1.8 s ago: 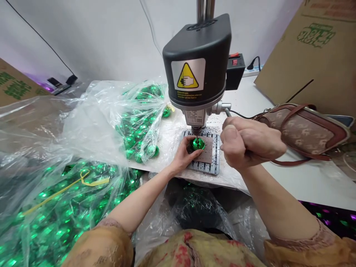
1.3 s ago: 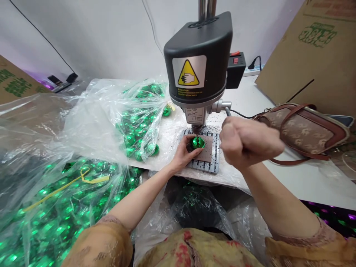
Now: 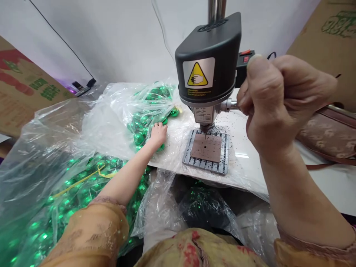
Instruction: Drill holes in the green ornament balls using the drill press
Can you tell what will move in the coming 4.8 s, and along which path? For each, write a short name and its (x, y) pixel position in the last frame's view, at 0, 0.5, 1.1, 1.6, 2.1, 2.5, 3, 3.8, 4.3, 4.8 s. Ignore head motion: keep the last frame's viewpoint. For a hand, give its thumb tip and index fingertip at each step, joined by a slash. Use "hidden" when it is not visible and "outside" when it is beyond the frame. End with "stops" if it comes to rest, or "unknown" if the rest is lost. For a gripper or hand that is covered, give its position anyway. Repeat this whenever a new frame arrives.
drill press feed lever: (238, 105) (242, 103) (245, 103) (245, 102) (244, 100) (242, 102) (239, 112) (243, 107) (238, 107) (242, 104)
green ornament ball: (163, 123) (181, 130) (201, 138) (203, 140) (206, 142) (206, 143) (206, 142) (203, 155) hidden hidden
green ornament ball: (161, 146) (161, 146) (161, 146) (161, 146) (161, 146) (161, 146) (161, 146) (161, 146) (161, 146) (172, 141)
left hand: (164, 133)/(167, 131) (181, 131)/(181, 123) (204, 142)/(202, 133) (207, 145)/(202, 132) (212, 149)/(206, 135) (212, 149)/(205, 137) (212, 149)/(205, 139) (209, 163)/(200, 150) (202, 194)/(204, 188) (176, 144)/(177, 136)
right hand: (254, 62)/(249, 106) (254, 60)/(251, 107) (250, 61)/(262, 109) (249, 59)/(262, 110) (250, 62)/(251, 109) (240, 105)/(241, 137) (235, 118)/(256, 146) (249, 56)/(251, 105) (253, 61)/(246, 106) (252, 64)/(247, 109)

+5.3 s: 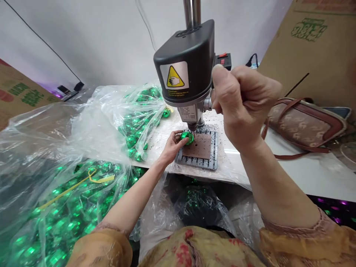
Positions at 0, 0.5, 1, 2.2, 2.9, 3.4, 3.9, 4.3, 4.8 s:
drill press feed lever: (216, 103) (217, 103) (214, 103) (215, 112) (213, 105) (208, 100) (211, 97) (215, 101) (216, 101)
green ornament ball: (187, 138) (195, 140) (195, 140) (194, 142) (192, 189) hidden hidden hidden hidden
green ornament ball: (166, 113) (166, 113) (166, 113) (166, 113) (166, 113) (168, 116) (171, 119) (181, 136) (191, 139)
left hand: (188, 137)/(185, 130) (198, 145)/(192, 135) (201, 146)/(195, 137) (201, 146)/(194, 136) (196, 201)/(202, 198) unknown
right hand: (211, 71)/(222, 111) (210, 71)/(220, 110) (211, 90)/(220, 126) (206, 115)/(225, 137) (214, 58)/(223, 100) (214, 60)/(223, 102) (214, 61)/(226, 107) (214, 61)/(221, 103) (216, 58)/(227, 102)

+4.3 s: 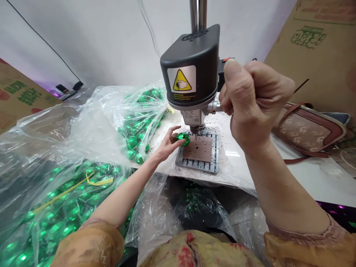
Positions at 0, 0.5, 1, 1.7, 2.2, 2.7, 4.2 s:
drill press feed lever: (224, 106) (225, 106) (224, 106) (223, 111) hidden hidden (219, 99)
green ornament ball: (184, 139) (194, 141) (198, 144) (196, 144) (197, 145) (197, 144) hidden
left hand: (186, 140)/(182, 130) (193, 140)/(190, 135) (201, 150)/(196, 138) stops
right hand: (226, 66)/(230, 108) (228, 63)/(235, 107) (227, 64)/(233, 108) (221, 114)/(235, 140) unknown

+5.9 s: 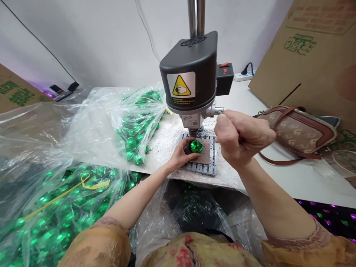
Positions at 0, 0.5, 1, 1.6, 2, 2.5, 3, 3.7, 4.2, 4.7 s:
drill press feed lever: (222, 113) (220, 118) (222, 121) (221, 113) (218, 113) (217, 111) (222, 112) (223, 111) (222, 112) (222, 117)
green ornament ball: (196, 147) (196, 147) (196, 147) (184, 194) hidden hidden hidden hidden hidden hidden
green ornament ball: hidden hidden hidden hidden hidden (157, 123) (179, 136) (195, 146) stops
left hand: (201, 153)/(195, 140) (201, 154)/(195, 141) (201, 154)/(195, 140) (187, 209)/(188, 197) (157, 131)/(162, 126) (158, 128)/(160, 121) (178, 134)/(179, 127) (199, 152)/(195, 138) (200, 154)/(195, 140) (201, 154)/(194, 141)
right hand: (217, 117)/(228, 144) (213, 133)/(238, 153) (209, 133)/(232, 153) (226, 76)/(229, 115) (228, 77)/(228, 115) (229, 78)/(228, 116) (227, 81)/(229, 119) (226, 84)/(230, 122) (223, 110)/(228, 140) unknown

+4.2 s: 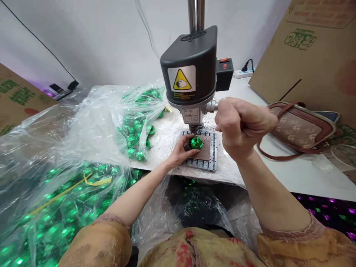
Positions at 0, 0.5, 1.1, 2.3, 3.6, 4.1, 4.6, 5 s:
drill press feed lever: (221, 105) (220, 110) (220, 116) (223, 102) (220, 104) (219, 101) (220, 101) (222, 100)
green ornament ball: (196, 143) (196, 143) (195, 143) (184, 142) hidden hidden hidden hidden
green ornament ball: hidden hidden hidden hidden hidden hidden (171, 133) (185, 139)
left hand: (200, 150)/(195, 137) (201, 150)/(194, 138) (200, 150)/(194, 138) (191, 147)/(180, 141) (183, 212)/(190, 200) (163, 128)/(158, 130) (171, 132)/(170, 126) (186, 142)/(183, 132)

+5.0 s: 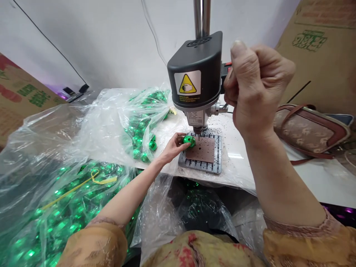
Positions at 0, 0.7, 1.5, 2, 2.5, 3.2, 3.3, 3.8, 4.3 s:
drill press feed lever: (228, 103) (229, 102) (225, 110) (225, 116) (226, 109) (230, 107) (228, 107) (227, 107) (230, 106)
green ornament ball: (189, 141) (201, 144) (201, 145) (201, 145) (200, 144) (195, 196) (192, 196) hidden hidden
green ornament ball: (152, 146) (152, 146) (152, 146) (152, 146) (152, 146) (152, 146) (152, 146) (163, 141) (192, 141)
left hand: (190, 143)/(188, 134) (205, 150)/(198, 138) (205, 150)/(198, 140) (205, 150)/(198, 139) (205, 150)/(198, 139) (197, 204)/(201, 193) (188, 175)/(190, 171) (168, 147)/(167, 139) (192, 138)/(187, 133)
right hand: (237, 43)/(235, 88) (237, 44)/(235, 88) (225, 116)/(234, 141) (217, 125)/(240, 145) (221, 107)/(234, 136) (231, 54)/(231, 94) (232, 53)/(232, 94) (233, 53)/(232, 95) (232, 52)/(235, 94)

